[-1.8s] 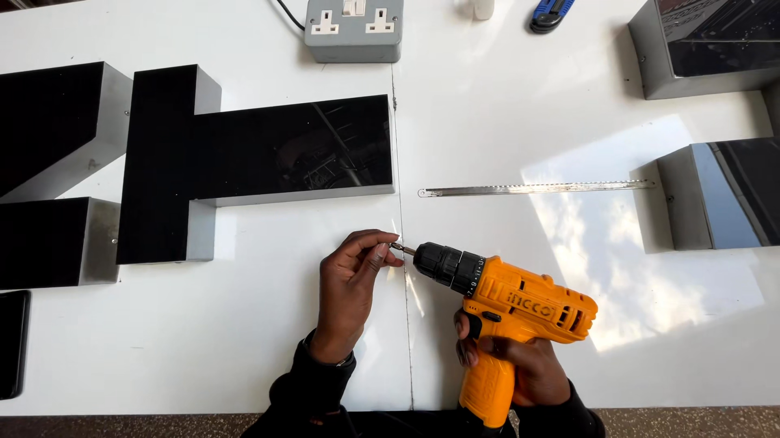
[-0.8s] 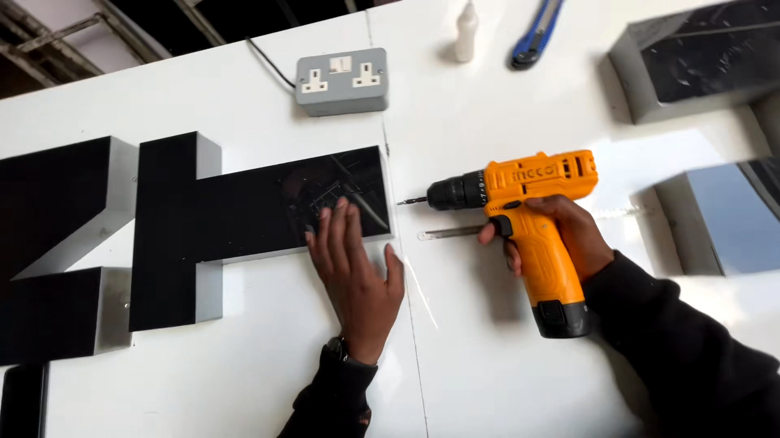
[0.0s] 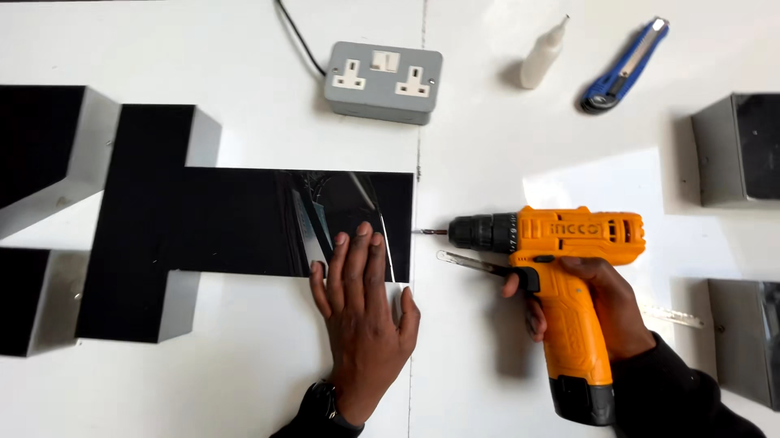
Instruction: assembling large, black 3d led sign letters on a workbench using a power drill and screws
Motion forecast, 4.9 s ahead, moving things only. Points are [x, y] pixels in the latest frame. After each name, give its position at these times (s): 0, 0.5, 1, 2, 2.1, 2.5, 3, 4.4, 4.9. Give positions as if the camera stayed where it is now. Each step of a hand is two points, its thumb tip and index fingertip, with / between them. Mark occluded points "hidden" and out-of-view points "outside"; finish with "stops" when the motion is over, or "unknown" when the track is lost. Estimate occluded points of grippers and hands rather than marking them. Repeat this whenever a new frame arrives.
orange cordless drill: [563, 249] [557, 250] [557, 253] [544, 257] [543, 254] [569, 256] [547, 265] [547, 256] [549, 254]
right hand: [565, 261]/[519, 258] [558, 259]/[510, 260] [548, 263]/[517, 273] [537, 268]/[502, 275] [538, 269]/[502, 272] [559, 270]/[519, 261] [529, 271]/[505, 257] [534, 255]/[506, 257] [530, 253]/[507, 262]

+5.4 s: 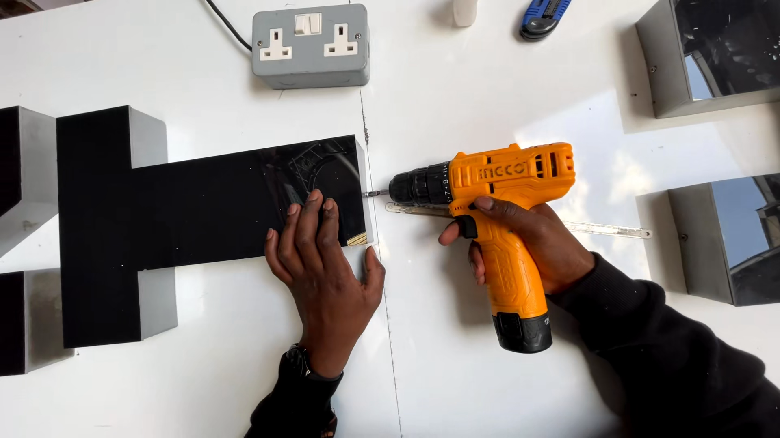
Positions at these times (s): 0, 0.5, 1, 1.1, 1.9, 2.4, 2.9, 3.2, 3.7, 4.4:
orange cordless drill: [497, 195] [497, 198] [496, 201] [496, 201] [497, 200] [497, 199] [498, 201] [499, 201] [496, 202] [499, 214]
right hand: [479, 199]/[461, 199] [484, 193]/[461, 202] [478, 203]/[456, 206] [477, 204]/[459, 208] [474, 207]/[459, 194] [481, 198]/[460, 209] [483, 204]/[455, 202] [485, 205]/[458, 204] [479, 207]/[457, 212] [490, 212]/[462, 209]

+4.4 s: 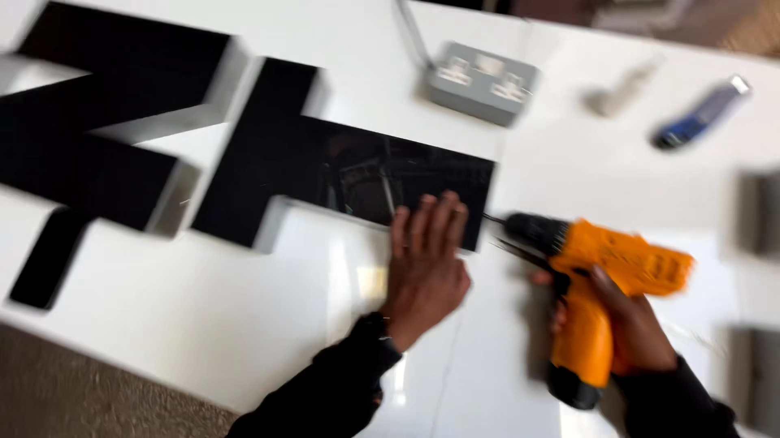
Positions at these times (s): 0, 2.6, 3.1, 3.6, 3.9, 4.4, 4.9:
orange cordless drill: [600, 274] hidden hidden outside outside outside outside
left hand: [461, 264]/[462, 206] outside outside outside outside outside outside

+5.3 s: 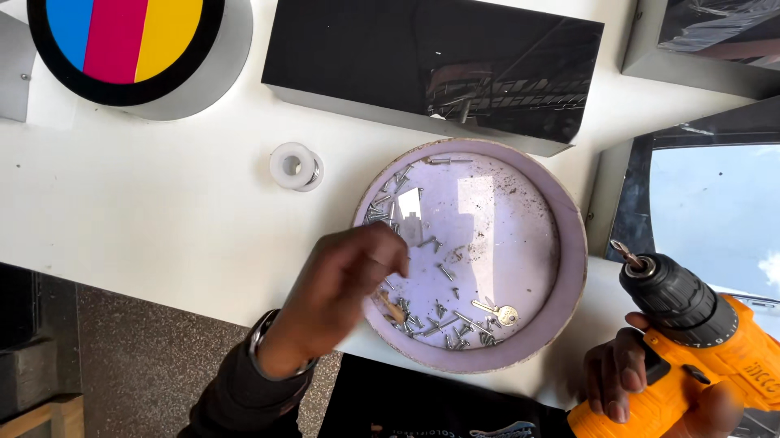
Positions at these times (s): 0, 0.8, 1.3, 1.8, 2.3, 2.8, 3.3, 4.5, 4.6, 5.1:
orange cordless drill: [709, 363] [705, 363] [704, 363] [709, 359] [705, 351] [698, 338] [683, 296] [662, 354] [658, 354] outside
left hand: [392, 248]/[401, 266] [416, 281]/[419, 276] [451, 295]/[446, 314] [421, 297]/[425, 311] [427, 304]/[430, 309] [425, 280]/[418, 298] [411, 277]/[407, 297] [424, 271]/[424, 308] [432, 261]/[429, 303] [642, 324]/[679, 307]
right hand: [723, 389]/[639, 310] [716, 393]/[631, 314] [712, 391]/[630, 311] [711, 392]/[631, 313] [713, 385]/[629, 305] [734, 355]/[645, 294] [700, 259]/[648, 243] [660, 382]/[589, 319] [657, 384]/[583, 320] outside

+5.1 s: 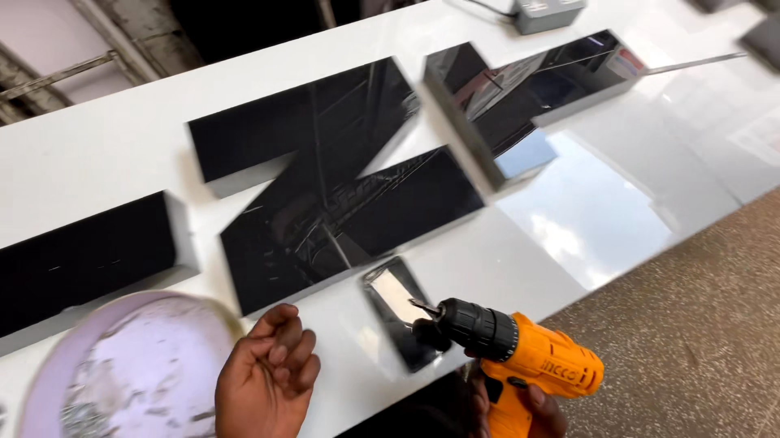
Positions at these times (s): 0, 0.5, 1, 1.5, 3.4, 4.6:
orange cordless drill: [530, 363] outside outside outside [731, 111] outside
small silver screw: hidden hidden [635, 197] [674, 174] hidden [483, 57]
left hand: [276, 341]/[291, 313] [556, 243]/[572, 252] [616, 178]/[650, 195] [673, 153]/[680, 158] [709, 157]/[685, 165] [429, 35]/[421, 52]
right hand: [533, 385]/[527, 333] outside/[707, 329] outside/[765, 199] outside unknown

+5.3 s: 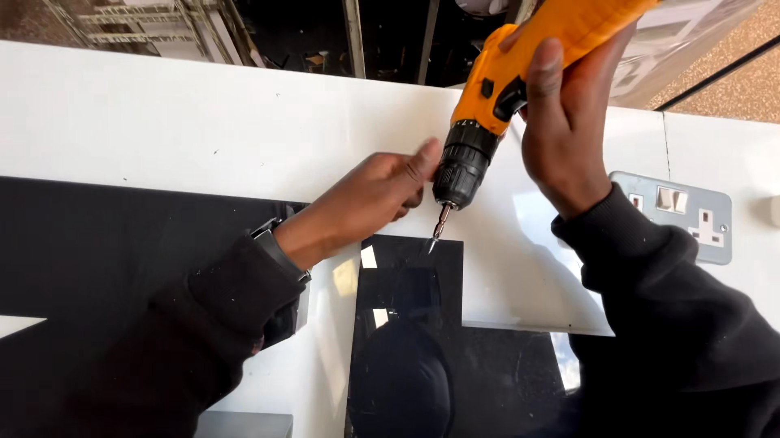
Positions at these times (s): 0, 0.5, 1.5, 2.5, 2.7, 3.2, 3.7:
orange cordless drill: [506, 73] [474, 68] [475, 52] [456, 72] [454, 74] [450, 75] [442, 73]
small silver screw: [431, 246] [418, 242] [412, 218] [409, 229] [407, 232] stops
left hand: [442, 155]/[414, 195] [444, 175]/[453, 194] [433, 183]/[369, 216] [415, 244]/[368, 258] [416, 247]/[353, 243] [413, 248]/[357, 249] [408, 263]/[365, 269]
right hand: [554, 43]/outside [473, 97]/[520, 10] [470, 73]/outside [441, 105]/[466, 24] [439, 106]/[464, 27] [430, 111]/[454, 38] [422, 117]/[442, 41]

